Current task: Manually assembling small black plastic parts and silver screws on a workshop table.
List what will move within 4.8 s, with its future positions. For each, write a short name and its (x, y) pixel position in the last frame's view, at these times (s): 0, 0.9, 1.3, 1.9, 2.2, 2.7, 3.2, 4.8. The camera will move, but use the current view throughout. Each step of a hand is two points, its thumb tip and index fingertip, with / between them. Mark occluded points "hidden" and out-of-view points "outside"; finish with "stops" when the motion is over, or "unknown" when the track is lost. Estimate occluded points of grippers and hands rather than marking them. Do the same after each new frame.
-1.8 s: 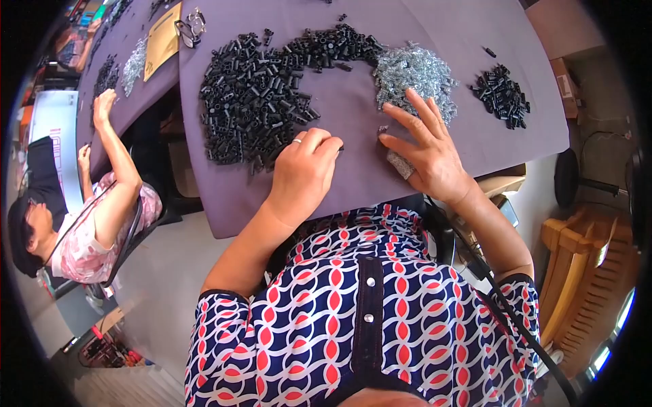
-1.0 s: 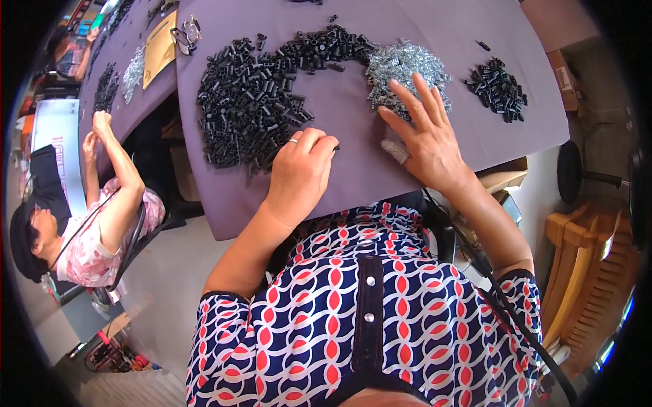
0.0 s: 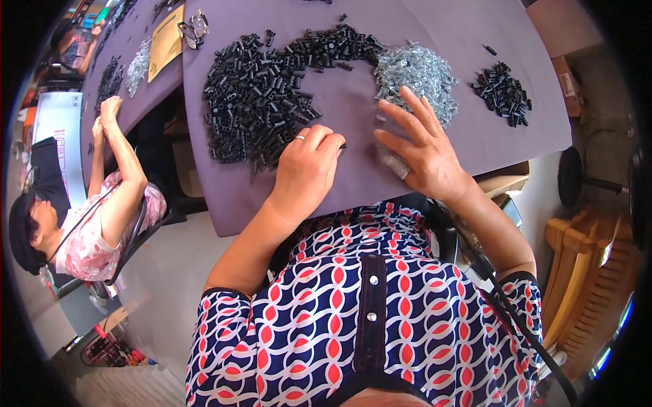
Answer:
black plastic tube part: (343, 146) (342, 146) (356, 152) (368, 171) (353, 164) (328, 152) (342, 152) (378, 163)
black plastic cap part: hidden hidden hidden hidden hidden hidden (357, 143) (382, 170)
right hand: (409, 159)/(384, 133) (417, 136)/(396, 119) (410, 138)/(399, 125) (391, 173)/(386, 162) (364, 176)/(367, 170) (326, 107)/(314, 101) (369, 148)/(359, 139) (375, 177)/(374, 148)

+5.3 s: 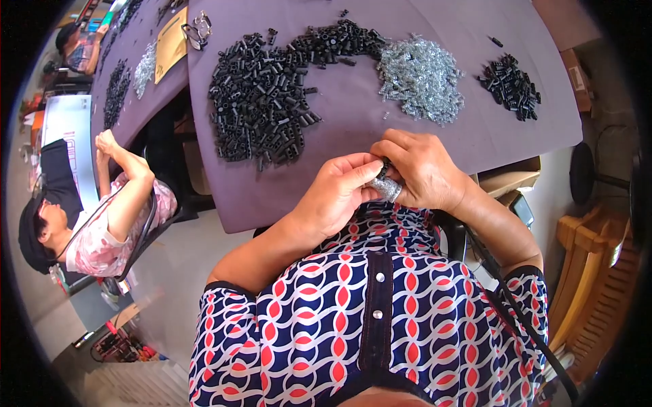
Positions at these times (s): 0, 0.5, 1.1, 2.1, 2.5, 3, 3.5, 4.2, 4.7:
black plastic tube part: hidden hidden (312, 117) (355, 146) (364, 148) (371, 157) (358, 160) (362, 167) (364, 167)
heap of small black plastic parts: (336, 43) (336, 43) (336, 43) (336, 43) (336, 43) (336, 43) (336, 43) (338, 50) (334, 99)
left hand: (373, 160)/(389, 162) (375, 169)/(391, 170) (309, 123)/(311, 111) (349, 151)/(349, 142) (358, 155)/(356, 144) (367, 164)/(370, 150) (353, 170)/(359, 164) (356, 175)/(360, 165) (358, 175)/(362, 165)
right hand: (383, 179)/(378, 154) (383, 183)/(381, 159) (478, 96)/(484, 64) (398, 123)/(395, 116) (392, 151)/(383, 137) (391, 166)/(389, 150) (358, 124)/(356, 105) (313, 66)/(315, 47) (329, 109)/(322, 86)

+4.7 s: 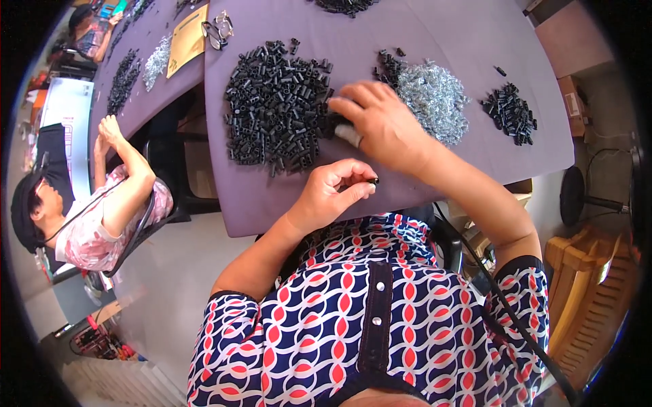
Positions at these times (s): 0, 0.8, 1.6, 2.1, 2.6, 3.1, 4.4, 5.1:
black plastic tube part: (374, 181) (375, 183) (376, 182) (379, 187) (381, 200) (375, 184) hidden (362, 182)
heap of small black plastic parts: (351, 114) (360, 122) (360, 122) (364, 139) (365, 129) stops
left hand: (367, 188)/(371, 179) (370, 190)/(373, 181) (370, 191)/(373, 182) (374, 194)/(375, 185) (374, 202)/(377, 195) (369, 189)/(371, 179) unknown
right hand: (345, 123)/(341, 100) (360, 78)/(364, 71) (322, 72)/(322, 59) (347, 111)/(338, 101) (410, 168)/(390, 146) (416, 181)/(395, 155) (421, 168)/(408, 139) (417, 172)/(391, 146)

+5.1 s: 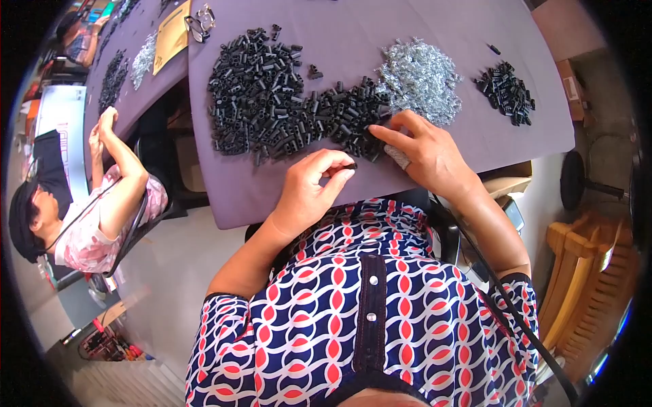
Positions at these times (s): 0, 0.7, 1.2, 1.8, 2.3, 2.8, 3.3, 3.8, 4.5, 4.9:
black plastic tube part: (349, 167) (350, 168) (350, 166) (350, 164) (374, 165) (376, 174) (380, 189) (380, 179) (383, 165) (389, 170)
black plastic cap part: hidden hidden hidden (380, 138) (383, 163) (384, 176) (385, 189) (388, 175) (387, 158) (390, 171)
right hand: (408, 154)/(379, 129) (404, 147)/(389, 132) (392, 140)/(374, 129) (393, 145)/(386, 134) (391, 170)/(389, 160) (406, 174)/(390, 164) (402, 187)/(394, 178) (405, 168)/(399, 150) (387, 191)/(388, 152) (395, 179)/(394, 161)

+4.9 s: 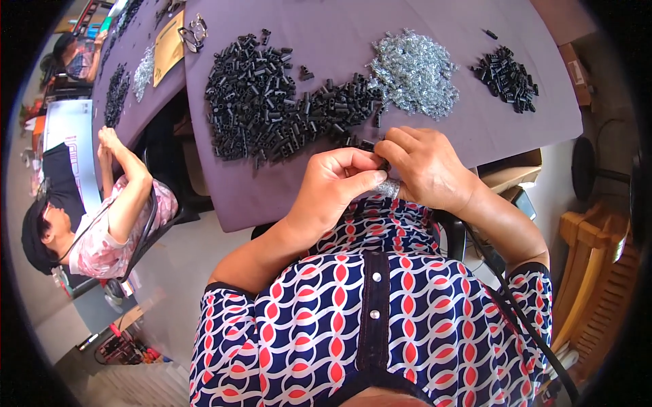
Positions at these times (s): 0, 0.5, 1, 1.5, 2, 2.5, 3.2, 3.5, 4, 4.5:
black plastic cap part: (385, 168) (389, 184) hidden hidden hidden hidden hidden hidden hidden hidden
black plastic tube part: hidden hidden hidden hidden hidden hidden (365, 144) (371, 151) (384, 158) (386, 160)
left hand: (378, 175)/(382, 165) (376, 174)/(392, 173) (371, 170)/(379, 165) (359, 162)/(363, 150) (365, 162)/(371, 149) (386, 142)/(390, 134) (361, 152)/(362, 136) (366, 160)/(370, 143) (375, 162)/(382, 152) (378, 159)/(382, 155)
right hand: (392, 176)/(390, 157) (387, 187)/(385, 162) (403, 172)/(403, 144) (492, 92)/(493, 62) (507, 83)/(516, 54) (440, 145)/(417, 123) (429, 129)/(412, 120) (421, 145)/(414, 133) (403, 162)/(402, 154) (398, 168)/(397, 159)

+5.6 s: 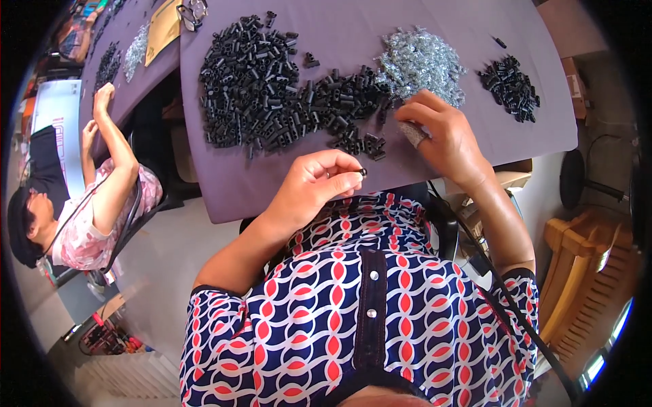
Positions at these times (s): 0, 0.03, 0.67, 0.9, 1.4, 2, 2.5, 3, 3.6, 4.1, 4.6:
black plastic tube part: (363, 172) (361, 170) (350, 164) (351, 163) (352, 161) (363, 159) (373, 158) (379, 164) (379, 183) (383, 163) (389, 164)
black plastic cap part: hidden hidden hidden hidden hidden hidden (381, 150) (387, 162) (387, 158) (387, 156) (391, 172)
left hand: (356, 177)/(362, 176) (353, 176)/(359, 174) (341, 168)/(347, 166) stops
right hand: (408, 134)/(400, 120) (409, 129)/(398, 114) (369, 144)/(360, 134) (356, 143)/(356, 137) (393, 130)/(373, 113) (381, 133)/(369, 122) (391, 153)/(385, 141) (398, 171)/(395, 159) (420, 192)/(391, 182) (399, 181)/(381, 132) (385, 180)/(383, 149)

